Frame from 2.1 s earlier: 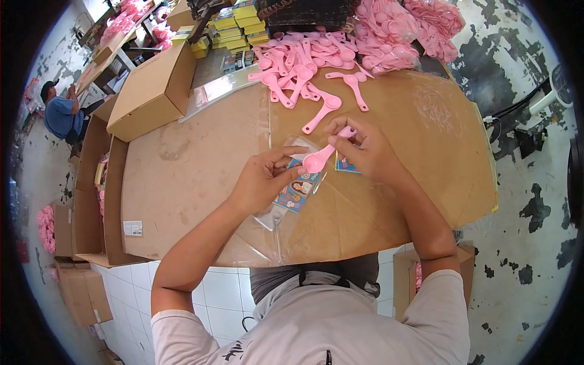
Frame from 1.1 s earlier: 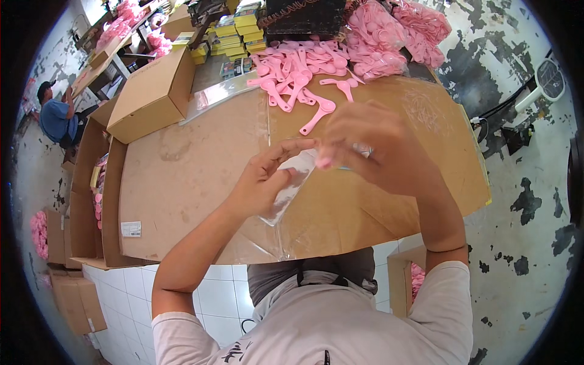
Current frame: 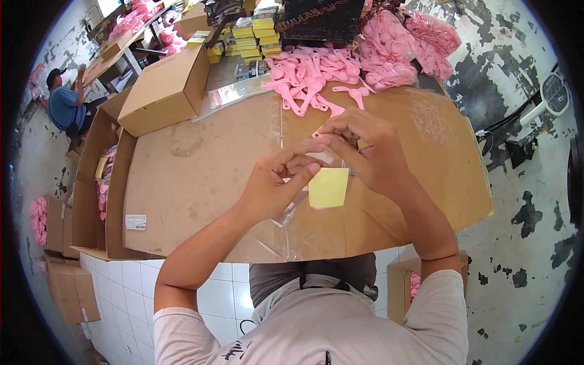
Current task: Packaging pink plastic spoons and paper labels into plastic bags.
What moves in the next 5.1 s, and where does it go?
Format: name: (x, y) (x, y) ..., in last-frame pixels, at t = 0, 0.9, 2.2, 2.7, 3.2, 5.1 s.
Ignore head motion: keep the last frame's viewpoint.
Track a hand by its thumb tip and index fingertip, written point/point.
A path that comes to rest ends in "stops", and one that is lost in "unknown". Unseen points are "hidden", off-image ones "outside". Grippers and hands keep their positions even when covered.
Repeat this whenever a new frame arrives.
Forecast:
pink plastic spoon: hidden (304, 200) (317, 196) (316, 200) (317, 196) hidden
blue printed label with yellow back: (328, 187) (315, 182) (322, 174) (322, 177) (322, 170) hidden
clear plastic bag: (328, 179) (315, 176) (322, 172) (322, 177) (322, 172) hidden
blue printed label with yellow back: (349, 167) (349, 167) (349, 167) (349, 167) hidden (328, 165)
clear plastic bag: (290, 205) (290, 205) (290, 205) (290, 205) (290, 205) (294, 181)
left hand: (315, 167)/(326, 149) (306, 164)/(308, 144) (302, 156)/(310, 151) (299, 157)/(307, 152) (302, 156)/(308, 145) (291, 156)/(289, 150)
right hand: (329, 141)/(330, 132) (375, 135)/(374, 137) (333, 155)/(326, 148) (339, 153)/(330, 151) (334, 170)/(324, 148) (334, 169)/(327, 158)

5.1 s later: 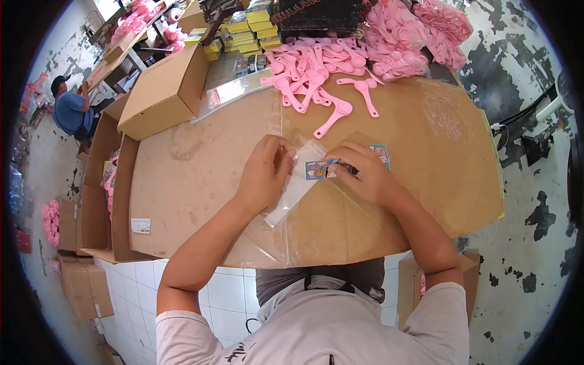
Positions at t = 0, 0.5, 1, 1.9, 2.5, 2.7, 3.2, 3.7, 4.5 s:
pink plastic spoon: (367, 97) (367, 97) (367, 97) (367, 97) (341, 135) (339, 151) (339, 161) (327, 179) (345, 160)
blue printed label with yellow back: (327, 170) (338, 151) (326, 180) (303, 181) (301, 180) (302, 182) (305, 189) (311, 196) (354, 160)
clear plastic bag: (294, 183) (297, 190) (301, 189) (301, 185) (298, 184) (299, 185) (302, 191) (310, 197) (348, 159)
left hand: (291, 156)/(289, 151) (302, 164)/(291, 133) (314, 183)/(310, 146) (311, 168)/(310, 144) (309, 166)/(308, 142) (310, 169)/(310, 147) (313, 175)/(315, 155) (320, 182)/(325, 170) (305, 163)/(312, 147)
right hand: (337, 170)/(329, 158) (345, 149)/(338, 135) (331, 172)/(323, 149) (370, 101)/(373, 91) (357, 131)/(347, 127) (356, 142)/(348, 140) (352, 146)/(339, 139) (341, 155)/(308, 133) (358, 138)/(353, 130)

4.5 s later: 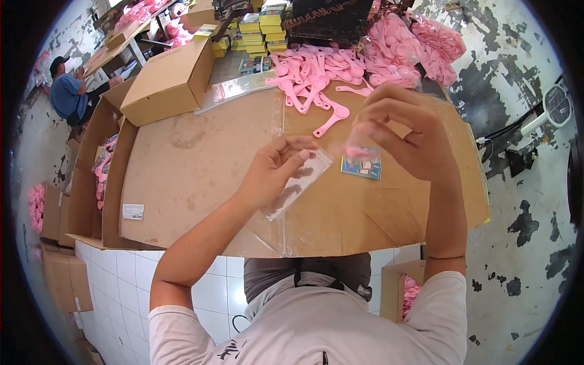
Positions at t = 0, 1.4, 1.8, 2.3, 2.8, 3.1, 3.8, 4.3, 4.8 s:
pink plastic spoon: (354, 148) (321, 192) (321, 193) (321, 186) (319, 197) (318, 195) (314, 192) (250, 167) hidden
blue printed label with yellow back: (360, 151) (324, 171) (322, 172) (327, 166) (325, 176) (323, 174) (318, 168) (236, 135) hidden
clear plastic bag: (357, 146) (322, 167) (321, 166) (326, 165) (324, 176) (323, 175) (318, 170) (238, 141) hidden
left hand: (307, 156)/(314, 143) (313, 155)/(318, 138) (309, 147)/(313, 138) (308, 148)/(313, 137) (309, 156)/(315, 151) (305, 157)/(312, 152) (303, 154)/(307, 141) (206, 142)/(209, 132) (286, 158)/(283, 147)
right hand: (364, 132)/(360, 125) (411, 114)/(409, 117) (408, 123)/(406, 107) (334, 155)/(326, 143) (335, 153)/(328, 147) (339, 154)/(330, 151) (332, 168)/(322, 145) (360, 152)/(356, 136) (368, 157)/(368, 147)

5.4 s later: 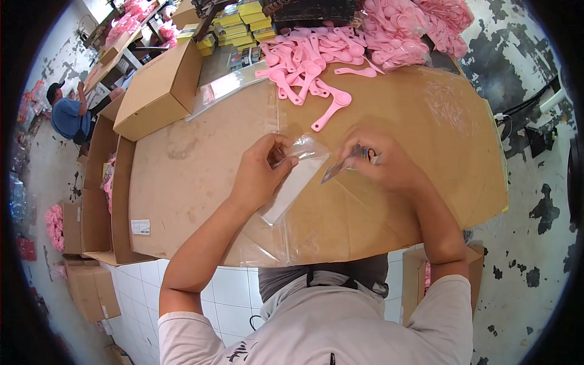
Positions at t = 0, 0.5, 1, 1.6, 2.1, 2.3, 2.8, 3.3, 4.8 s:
blue printed label with yellow back: (342, 165) (328, 165) (339, 138) (337, 145) (335, 144) (333, 147) (323, 166) (291, 190) (284, 196)
clear plastic bag: (293, 181) (286, 176) (296, 184) (294, 187) (294, 188) (294, 187) (297, 190) (293, 191) (290, 195)
pink plastic spoon: (330, 89) (330, 89) (330, 89) (330, 89) (330, 89) (330, 89) (330, 89) (330, 89) (303, 186)
left hand: (295, 160)/(290, 149) (279, 149)/(283, 140) (298, 156)/(301, 145) (302, 163)/(304, 150) (303, 162)/(305, 151) (304, 161)/(305, 150) (313, 173)/(314, 154) (310, 169)/(310, 141) (310, 162)/(315, 146)
right hand: (352, 164)/(349, 157) (339, 167)/(333, 157) (347, 141)/(342, 123) (350, 141)/(343, 123) (349, 142)/(344, 124) (348, 146)/(342, 127) (335, 159)/(329, 131) (337, 144)/(324, 141) (329, 142)/(316, 128)

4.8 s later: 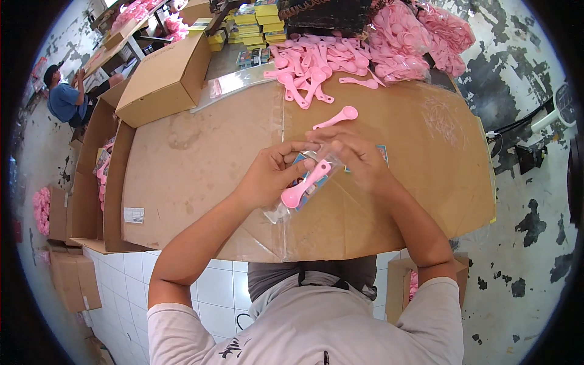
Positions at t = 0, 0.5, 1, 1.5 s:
blue printed label with yellow back: (309, 181) (343, 180) (328, 182) (306, 193)
clear plastic bag: (304, 185) (339, 178) (326, 172) (306, 184)
pink plastic spoon: (305, 184) (336, 180) (313, 165) hidden
left hand: (312, 162)/(318, 148) (312, 168)/(319, 140) (320, 179)/(323, 138) (307, 165)/(309, 148)
right hand: (333, 144)/(322, 130) (358, 156)/(350, 148) (338, 151)/(339, 142) (321, 158)/(320, 143)

